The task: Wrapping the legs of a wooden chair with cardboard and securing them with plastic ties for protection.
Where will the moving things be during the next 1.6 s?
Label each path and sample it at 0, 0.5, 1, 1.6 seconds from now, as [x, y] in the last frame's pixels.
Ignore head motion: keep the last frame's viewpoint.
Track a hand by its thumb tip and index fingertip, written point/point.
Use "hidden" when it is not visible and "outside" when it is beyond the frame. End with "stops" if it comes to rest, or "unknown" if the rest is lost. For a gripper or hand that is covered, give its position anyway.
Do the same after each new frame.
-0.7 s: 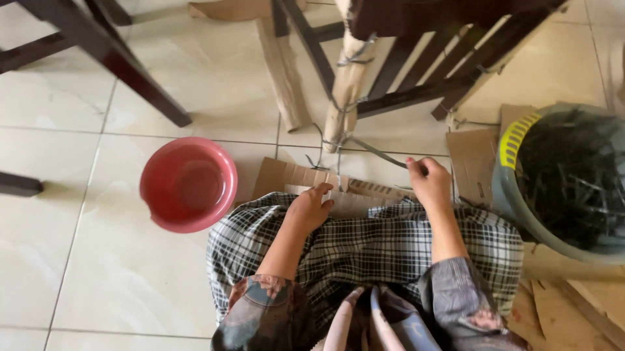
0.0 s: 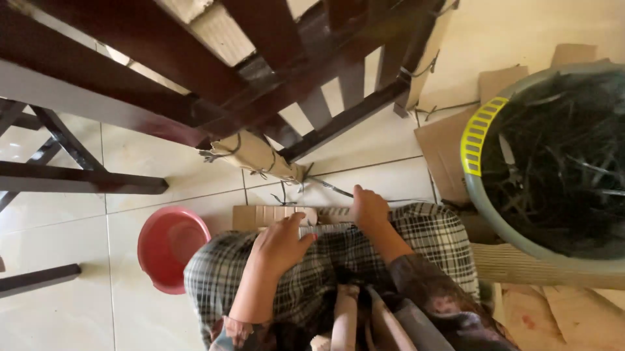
dark gray plastic tie strip: [342, 192] [344, 179] [340, 170] [286, 146]
left hand: [311, 235]/[302, 217] [324, 222]/[322, 205] [318, 215]/[317, 199] [266, 141]/[249, 122]
right hand: [353, 207]/[357, 198] [369, 182]/[366, 184] [352, 168]/[359, 167] [272, 162]/[289, 137]

